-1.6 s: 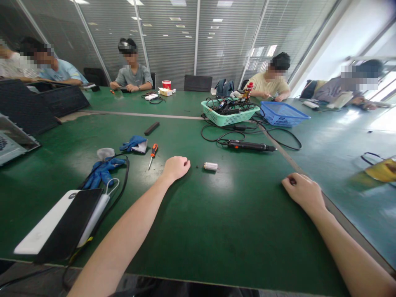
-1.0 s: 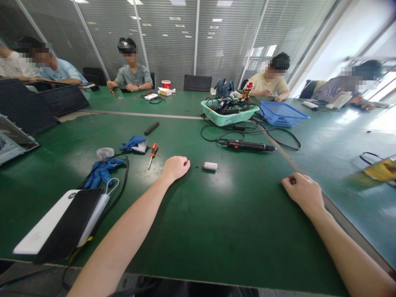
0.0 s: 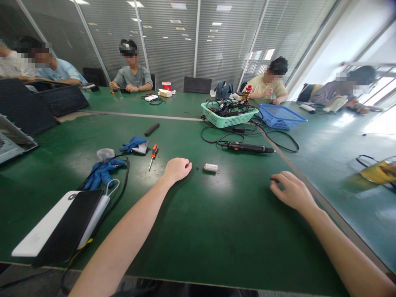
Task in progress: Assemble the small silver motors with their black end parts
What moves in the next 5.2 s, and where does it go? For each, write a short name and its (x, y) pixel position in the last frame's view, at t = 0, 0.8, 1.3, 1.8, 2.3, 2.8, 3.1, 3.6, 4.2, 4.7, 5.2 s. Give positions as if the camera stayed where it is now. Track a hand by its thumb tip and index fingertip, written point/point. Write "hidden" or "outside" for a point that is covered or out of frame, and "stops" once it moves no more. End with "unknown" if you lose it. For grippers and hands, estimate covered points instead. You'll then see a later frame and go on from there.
longer silver motor: (211, 167) (207, 167) (202, 168) (225, 170) (247, 171) (269, 173) (277, 174) (280, 174) (278, 175) (280, 174) (285, 183)
shorter silver motor: (295, 183) (300, 184) (300, 184) (300, 184) (300, 184) (300, 184) (300, 184) (300, 184) (300, 184) (300, 184) (303, 188)
small black end part: (197, 168) (196, 167) (197, 166) hidden hidden hidden hidden hidden hidden hidden (276, 179)
right hand: (272, 183)/(270, 180) (204, 170)/(204, 165) (200, 170)/(200, 167) (200, 167)/(200, 168) (220, 168)/(220, 168) (263, 173)/(263, 172) (271, 175)/(270, 173) (273, 174)/(274, 173) (272, 176)/(274, 176) (274, 174)/(275, 171) (294, 191)/(293, 179)

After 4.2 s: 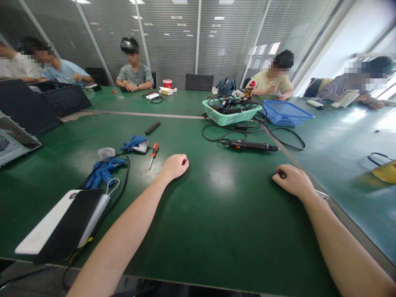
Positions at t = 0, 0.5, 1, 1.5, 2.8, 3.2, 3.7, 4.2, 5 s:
longer silver motor: (282, 174) (284, 173) (289, 182) (261, 175) (210, 171) stops
shorter silver motor: (322, 195) (322, 195) (310, 190) hidden (214, 188) stops
small black end part: hidden hidden (279, 179) (253, 174) (202, 171) stops
left hand: (187, 162)/(186, 165) (187, 162)/(186, 165) (187, 162)/(186, 165) (187, 162)/(185, 165) (206, 176)/(204, 171) (207, 176)/(208, 170) (204, 172)/(206, 166) (200, 169)/(200, 173) (203, 192)/(204, 186)
right hand: (275, 176)/(277, 176) (277, 173)/(278, 170) (298, 191)/(298, 178) (261, 181)/(259, 172) (218, 193)/(215, 188) (216, 194)/(212, 189) (214, 195)/(211, 187) (222, 189)/(224, 193) (215, 195)/(212, 186)

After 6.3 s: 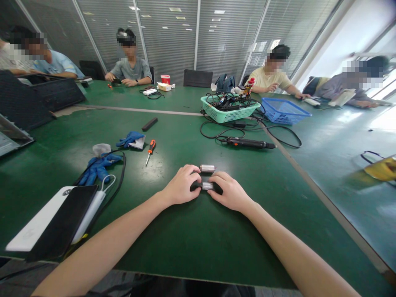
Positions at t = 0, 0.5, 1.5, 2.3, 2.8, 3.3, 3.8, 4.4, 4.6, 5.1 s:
left hand: (199, 189)/(200, 185) (199, 189)/(199, 186) (198, 188)/(199, 186) (197, 187)/(197, 185) (196, 187)/(196, 185) (197, 188)/(196, 185) (197, 188)/(196, 184) (195, 184)/(195, 182) (193, 180)/(194, 181) (191, 177)/(192, 179)

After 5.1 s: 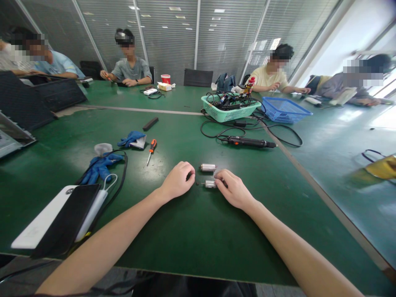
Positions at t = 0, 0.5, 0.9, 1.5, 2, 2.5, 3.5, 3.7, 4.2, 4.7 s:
left hand: (193, 175)/(193, 177) (193, 178)/(190, 181) (193, 178)/(190, 181) (193, 178)/(191, 182) (193, 178)/(191, 181) (193, 178)/(190, 182) (194, 168)/(195, 168) (195, 166)/(197, 166) (198, 170)/(199, 166) (199, 169)/(200, 168)
right hand: (218, 181)/(217, 183) (220, 179)/(224, 186) (220, 179)/(228, 188) (221, 177)/(226, 186) (220, 178)/(229, 189) (222, 177)/(226, 185) (216, 167)/(213, 163) (210, 165)/(207, 161) (206, 170)/(205, 164) (207, 171)/(205, 164)

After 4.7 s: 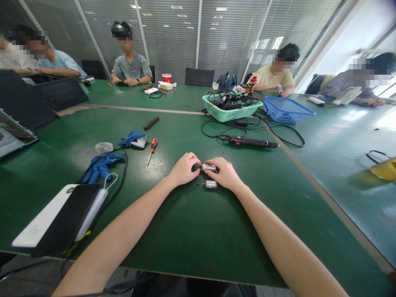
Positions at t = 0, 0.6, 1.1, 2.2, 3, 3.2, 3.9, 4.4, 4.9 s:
left hand: (199, 169)/(200, 168) (198, 169)/(200, 168) (197, 168)/(199, 168) (196, 169)/(197, 168) (193, 160)/(193, 163) (190, 159)/(189, 164) (189, 162)/(185, 167) stops
right hand: (207, 171)/(205, 165) (207, 171)/(205, 165) (207, 170)/(206, 165) (209, 171)/(207, 164) (214, 164)/(213, 163) (219, 161)/(218, 163) (204, 180)/(202, 178) (198, 185)/(198, 184) (200, 186)/(200, 185)

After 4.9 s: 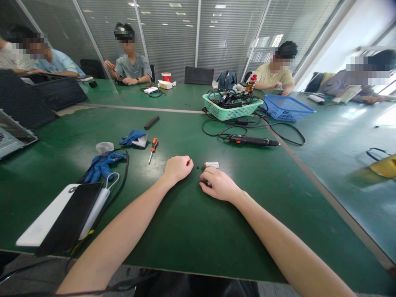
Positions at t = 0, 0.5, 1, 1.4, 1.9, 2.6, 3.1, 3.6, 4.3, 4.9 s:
longer silver motor: (212, 165) (212, 165) (212, 165) (212, 165) (212, 165) (212, 165) (204, 167) (208, 168) (204, 168) hidden
shorter silver motor: (207, 183) (233, 180) (285, 178) (298, 181) (299, 181) (309, 189) stops
left hand: (191, 161)/(187, 166) (191, 161)/(188, 166) (190, 161)/(187, 167) (190, 161)/(187, 166) (190, 162)/(187, 167) (190, 163)/(187, 168) (194, 169)/(193, 167) (196, 169)/(196, 167) (189, 163)/(192, 164) (190, 163)/(192, 164)
right hand: (203, 184)/(202, 183) (228, 180)/(228, 180) (279, 179)/(281, 179) (291, 181)/(293, 181) (292, 181)/(294, 182) (265, 172)/(265, 170) (201, 171)/(198, 164) (207, 171)/(203, 164) (201, 171)/(200, 165) (202, 169)/(202, 169)

